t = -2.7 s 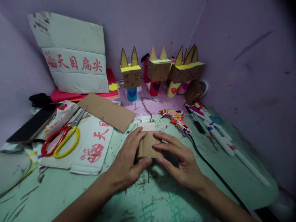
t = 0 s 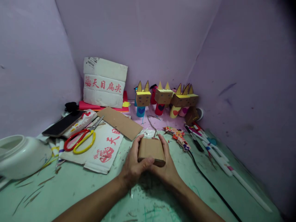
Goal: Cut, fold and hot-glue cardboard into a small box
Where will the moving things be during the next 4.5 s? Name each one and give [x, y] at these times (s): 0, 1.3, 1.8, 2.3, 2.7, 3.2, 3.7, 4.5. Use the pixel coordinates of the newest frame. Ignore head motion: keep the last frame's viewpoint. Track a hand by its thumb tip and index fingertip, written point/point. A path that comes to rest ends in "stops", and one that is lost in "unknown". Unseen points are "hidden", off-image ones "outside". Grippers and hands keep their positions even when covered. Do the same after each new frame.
folded brown cardboard strip: [151, 150] [157, 145] [157, 153] [150, 144] [148, 142] [147, 141] [150, 152] [152, 152]
left hand: [153, 157]/[144, 136] [146, 139]/[148, 132] [161, 174]/[142, 133] [139, 146]/[146, 138] [130, 135]/[135, 133] [139, 141]/[142, 133] [147, 166]/[140, 135] [148, 166]/[142, 138]
right hand: [143, 165]/[158, 134] [154, 152]/[159, 135] [150, 173]/[160, 132] [157, 172]/[158, 130] [154, 165]/[160, 127] [151, 158]/[153, 129] [157, 169]/[157, 137] [156, 169]/[157, 137]

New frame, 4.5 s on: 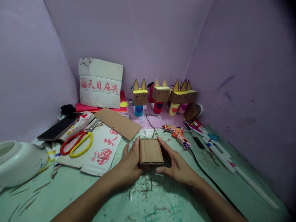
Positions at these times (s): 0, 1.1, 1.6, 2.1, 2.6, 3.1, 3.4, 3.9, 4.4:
folded brown cardboard strip: [151, 151] [152, 160] [151, 157] [149, 153] [143, 144] [143, 144] [139, 140] [140, 140] [141, 141]
left hand: [147, 166]/[140, 138] [146, 177]/[142, 146] unknown
right hand: [155, 169]/[155, 136] [157, 173]/[157, 143] unknown

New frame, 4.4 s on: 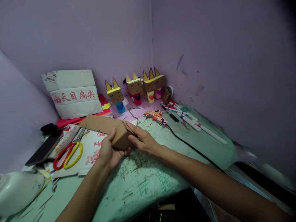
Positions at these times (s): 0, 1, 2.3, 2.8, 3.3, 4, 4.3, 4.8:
folded brown cardboard strip: [122, 133] [128, 131] [133, 137] [131, 138] [131, 138] [131, 138] [131, 138] [133, 140]
left hand: [117, 130]/[124, 130] [133, 139]/[118, 120] [137, 151]/[126, 129] [132, 149]/[127, 127] [131, 152]/[126, 128] [132, 153]/[127, 128] [132, 153]/[120, 127] [130, 154]/[126, 133]

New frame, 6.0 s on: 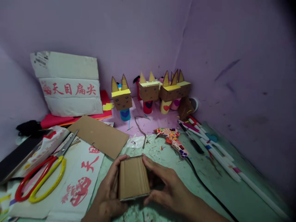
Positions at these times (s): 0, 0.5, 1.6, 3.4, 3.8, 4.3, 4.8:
folded brown cardboard strip: [133, 178] [133, 175] [127, 157] [138, 166] [137, 168] [120, 153] [99, 150]
cardboard strip with white printed side: hidden hidden hidden hidden [132, 150] [134, 178] [135, 170]
right hand: [141, 211]/[140, 157] [143, 203]/[137, 161] [136, 169]/[144, 159] [146, 193]/[140, 151] [149, 192]/[145, 150] [147, 188]/[145, 187] [148, 192]/[148, 191]

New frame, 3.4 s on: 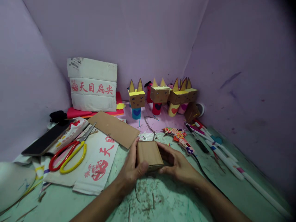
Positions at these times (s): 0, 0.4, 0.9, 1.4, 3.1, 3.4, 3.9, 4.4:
folded brown cardboard strip: [149, 154] [147, 158] [134, 142] [116, 139] stops
cardboard strip with white printed side: hidden [145, 140] [147, 161] [149, 154] [149, 151] [148, 152] [150, 154] [150, 150]
colorful patterned hot glue gun: [178, 137] [178, 137] [178, 137] [178, 137] [177, 133] [175, 137] [176, 139] [174, 141]
left hand: [147, 159]/[139, 138] [145, 177]/[140, 137] [131, 163]/[127, 131] [147, 173]/[156, 171] [142, 160]/[147, 160] [144, 160]/[146, 165] [150, 172]/[155, 173] [152, 161]/[153, 171]
right hand: [157, 173]/[152, 142] [160, 174]/[156, 142] [158, 170]/[157, 169] [160, 169]/[160, 171] [179, 139]/[173, 147] [171, 147]/[164, 147] [170, 151]/[162, 150] [164, 157]/[163, 155]

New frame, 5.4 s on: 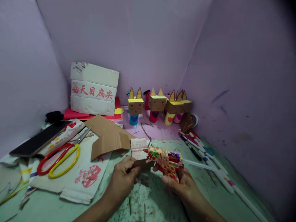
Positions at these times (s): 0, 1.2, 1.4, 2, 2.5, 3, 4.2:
colorful patterned hot glue gun: [166, 160] [180, 169] [171, 174] [170, 173] [169, 179] [168, 181] hidden
left hand: [141, 167]/[145, 169] [140, 165]/[142, 171] [138, 164]/[143, 166] [138, 165]/[143, 169] [135, 168]/[145, 166] stops
right hand: [160, 174]/[153, 169] [170, 182]/[166, 174] [165, 188]/[161, 178] [167, 187]/[160, 178] [166, 196]/[159, 181] [164, 196]/[158, 179] unknown

